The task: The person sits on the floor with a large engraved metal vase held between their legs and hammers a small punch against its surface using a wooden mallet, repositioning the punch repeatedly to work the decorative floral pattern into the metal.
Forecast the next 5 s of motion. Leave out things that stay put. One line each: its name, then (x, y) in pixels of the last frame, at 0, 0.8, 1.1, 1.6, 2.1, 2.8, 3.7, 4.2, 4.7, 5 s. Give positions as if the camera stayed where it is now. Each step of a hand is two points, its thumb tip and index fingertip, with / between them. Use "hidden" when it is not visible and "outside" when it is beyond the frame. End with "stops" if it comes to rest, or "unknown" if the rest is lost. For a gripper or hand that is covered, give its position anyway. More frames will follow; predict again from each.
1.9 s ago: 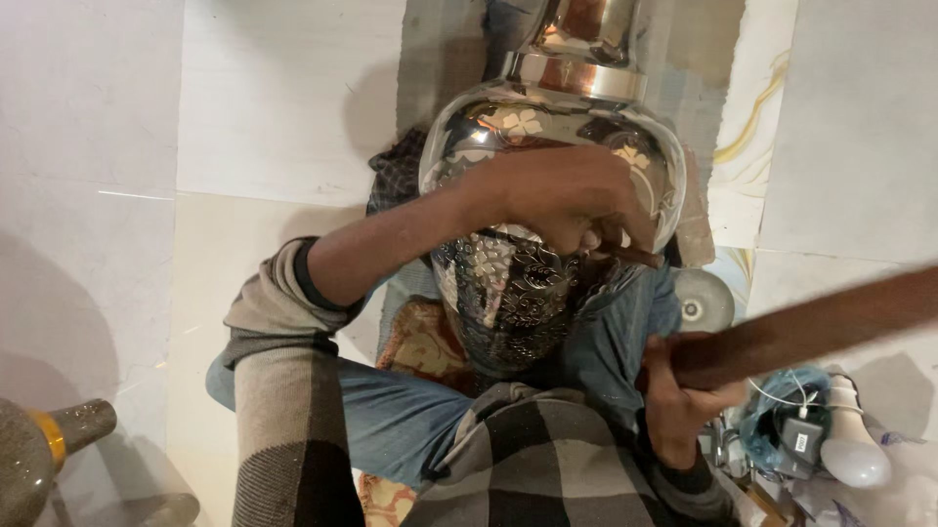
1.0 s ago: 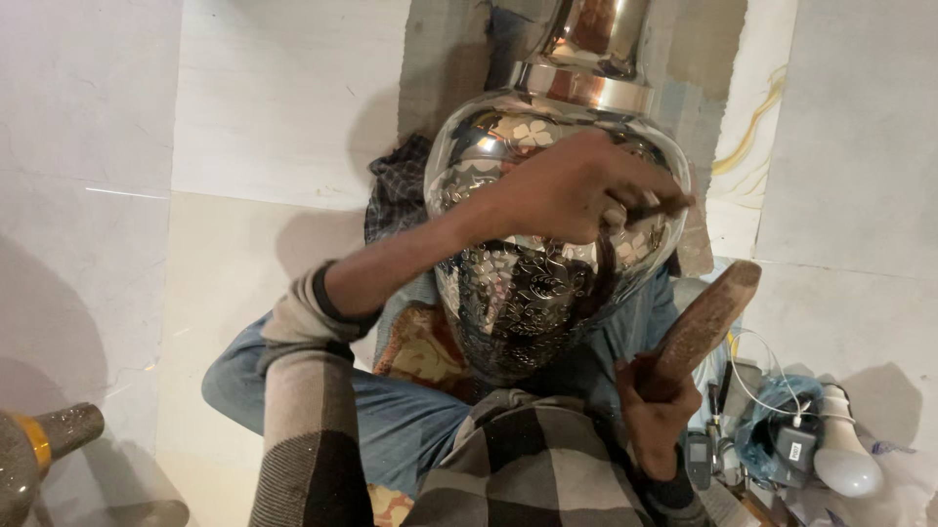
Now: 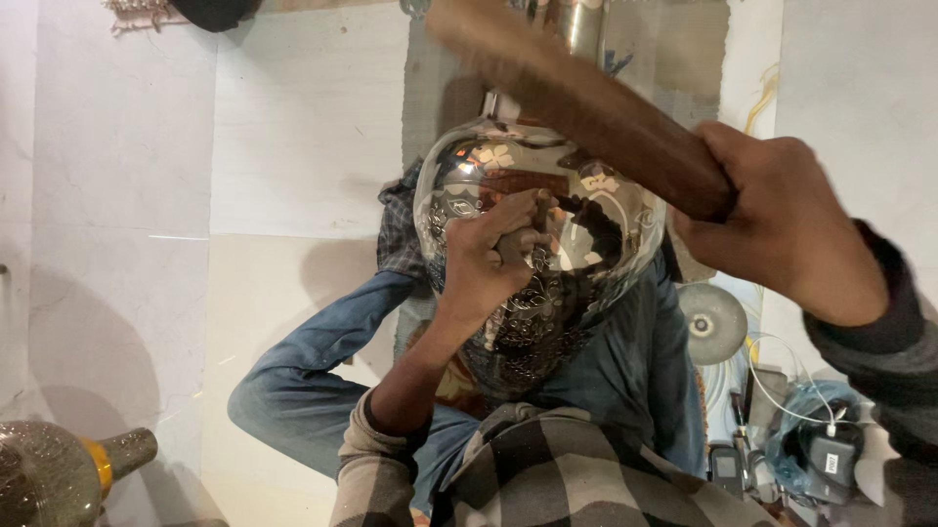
wooden mallet stick: (583, 105) (536, 190) (523, 173) (738, 307) (706, 308) (791, 297) (742, 381) (774, 354) (857, 433) (841, 424)
small metal punch: (542, 214) hidden hidden (605, 203) (615, 244) (641, 271) (622, 310) (649, 295) (637, 298) (633, 303)
left hand: (519, 238)/(540, 200) (511, 241)/(524, 213) (510, 233)/(510, 206) (571, 225)/(620, 183) (576, 247)/(627, 235) (601, 254)/(657, 262) (588, 295)/(603, 321) (610, 282)/(630, 298) (599, 283)/(622, 309) (602, 284)/(621, 312)
right hand: (674, 215)/(681, 180) (687, 204)/(655, 156) (688, 222)/(671, 178) (659, 362)/(668, 354) (644, 380)/(660, 366) (679, 373)/(707, 369) (669, 378)/(693, 378) (646, 388)/(672, 383) (669, 395)/(716, 387) (673, 380)/(704, 378)

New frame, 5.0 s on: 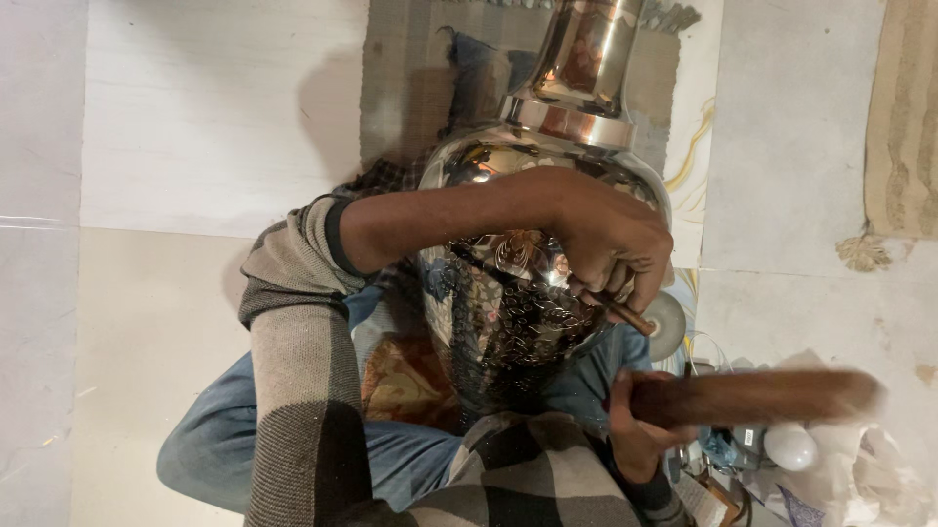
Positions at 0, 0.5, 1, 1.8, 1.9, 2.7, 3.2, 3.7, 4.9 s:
wooden mallet stick: (755, 398) (672, 334) (732, 317) (691, 302) (666, 307) (648, 220) (501, 125) (529, 119) (645, 261)
small metal punch: (623, 313) (624, 306) (614, 270) (611, 203) (619, 219) (527, 219) (523, 225) (541, 216) (590, 224)
left hand: (592, 294)/(611, 322) (585, 289)/(613, 306) (574, 262)/(617, 266) (596, 225)/(634, 196) (599, 236)/(643, 208) (532, 244)/(535, 204) (509, 247)/(523, 209) (522, 235)/(548, 217) (558, 235)/(605, 209)
right hand: (621, 371)/(647, 368) (614, 361)/(628, 360) (633, 362)/(648, 351) (607, 358)/(622, 348) (589, 370)/(604, 361) (618, 306)/(636, 286) (651, 221)/(641, 161) (664, 218)/(652, 159) (597, 344)/(610, 325)

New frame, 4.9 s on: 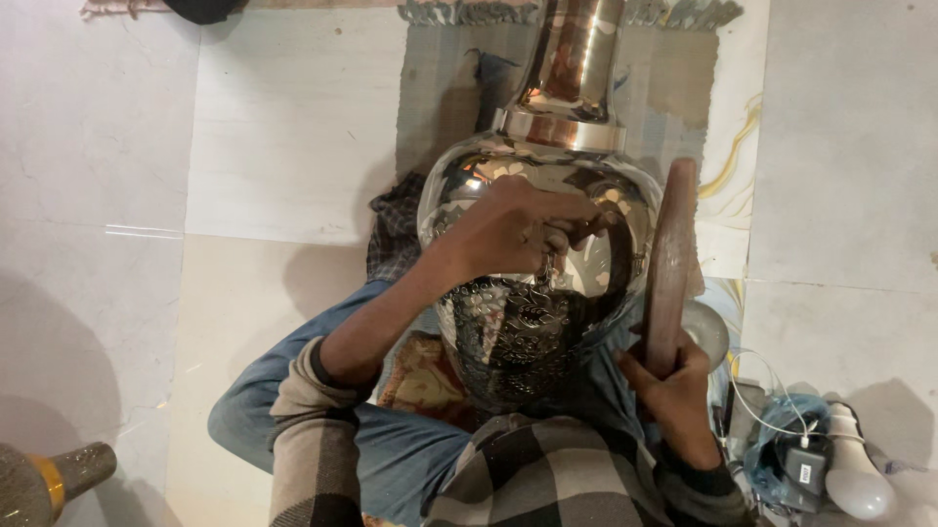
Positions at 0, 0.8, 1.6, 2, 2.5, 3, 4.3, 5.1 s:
wooden mallet stick: (670, 269) (742, 360) (683, 325) (703, 281) (595, 91) (568, 139) (746, 320) (823, 395)
small metal punch: (589, 228) (616, 277) (613, 276) (611, 250) (548, 214) (562, 217) (623, 267) (626, 296)
left hand: (560, 240)/(602, 213) (586, 263)/(636, 278) (585, 259)/(624, 279) (577, 250)/(626, 243) (530, 227)/(553, 196) (540, 249)/(564, 207) (585, 259)/(644, 262) (597, 285)/(619, 302)
right hand: (617, 354)/(633, 335) (645, 383)/(662, 377) (649, 378)/(670, 376) (690, 359)/(708, 344) (689, 214)/(694, 167) (679, 237)/(674, 187) (651, 389)/(668, 373) (658, 370)/(676, 369)

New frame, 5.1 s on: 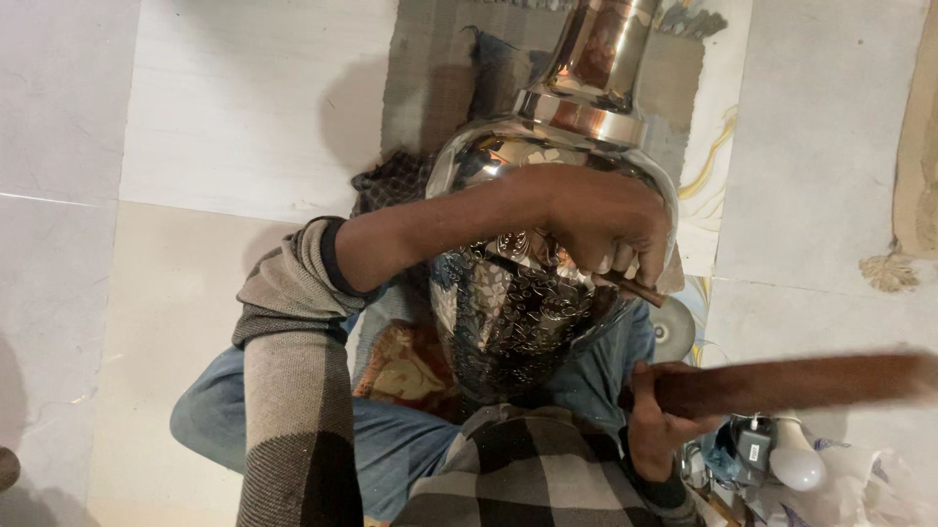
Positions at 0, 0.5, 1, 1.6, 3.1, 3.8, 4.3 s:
wooden mallet stick: (794, 384) (687, 315) (660, 308) (671, 310) (541, 95) (724, 247) (665, 321)
small metal punch: (633, 288) (650, 231) (630, 247) (624, 268) (538, 207) (610, 250) (630, 242)
left hand: (604, 277)/(626, 295) (606, 239)/(661, 222) (594, 249)/(652, 243) (586, 255)/(640, 266) (522, 225)/(537, 189) (568, 237)/(620, 240) (586, 243)/(649, 233)
right hand: (644, 360)/(661, 359) (613, 366)/(627, 357) (599, 371)/(612, 356) (642, 363)/(657, 357) (665, 198)/(655, 145) (670, 321)/(682, 305) (605, 380)/(618, 368)

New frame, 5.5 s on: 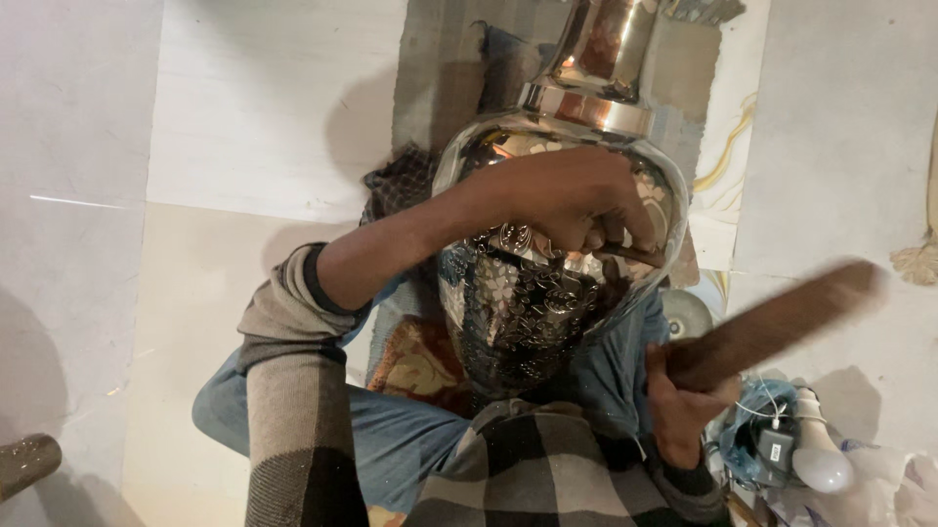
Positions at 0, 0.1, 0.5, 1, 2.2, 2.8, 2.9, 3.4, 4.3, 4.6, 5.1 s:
wooden mallet stick: (774, 325) (681, 284) (678, 241) (647, 139) (599, 108) (684, 306) (675, 317) (659, 287) (662, 289) (691, 324) (682, 339)
small metal punch: (630, 253) (629, 249) (608, 223) (578, 197) (577, 196) (494, 121) (403, 185) (406, 299) (384, 157) hidden hidden
left hand: (598, 246)/(650, 254) (594, 240)/(648, 247) (578, 234)/(632, 219) (542, 217)/(583, 187) (547, 211)/(585, 177) (506, 138)/(505, 113) (419, 197)/(407, 177) (388, 283)/(403, 277) (402, 134)/(415, 146) (457, 66)/(463, 74) (500, 76)/(512, 90)
right hand: (655, 348)/(674, 344) (653, 347)/(670, 335) (686, 314)/(700, 310) (704, 253)/(713, 219) (687, 207)/(704, 172) (624, 362)/(637, 351) (615, 363)/(625, 356) (610, 316)/(609, 327) (585, 323)/(612, 313) (587, 341)/(615, 311) (575, 350)/(586, 343)

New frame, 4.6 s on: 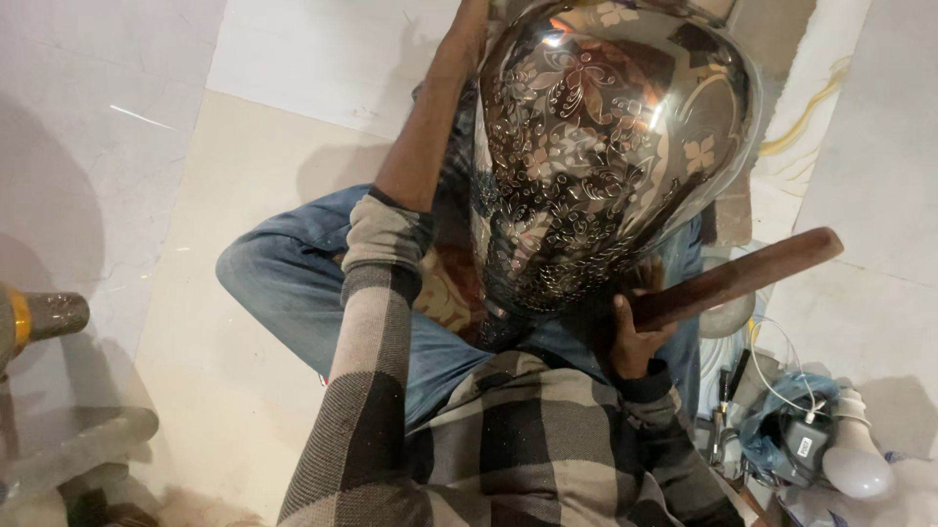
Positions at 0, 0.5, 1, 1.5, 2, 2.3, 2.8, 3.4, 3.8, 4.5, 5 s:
wooden mallet stick: (736, 280) (723, 297) (708, 280) (709, 275) (718, 307) (698, 293) (687, 259) (706, 305) (695, 295) (689, 282) (703, 285)
left hand: outside outside/(583, 3) outside outside/(558, 19) outside/(577, 2) outside outside/(565, 15) outside/(565, 15) outside/(572, 9) outside/(558, 14) (515, 12)/(533, 19)
right hand: (617, 289)/(653, 261) (602, 298)/(615, 293) (603, 302)/(622, 284) (630, 310)/(642, 287) (602, 307)/(613, 309) (599, 306)/(613, 298) (602, 301)/(613, 278) (594, 309)/(608, 299) (594, 311)/(608, 303) (596, 302)/(608, 298) (611, 320)/(627, 303)

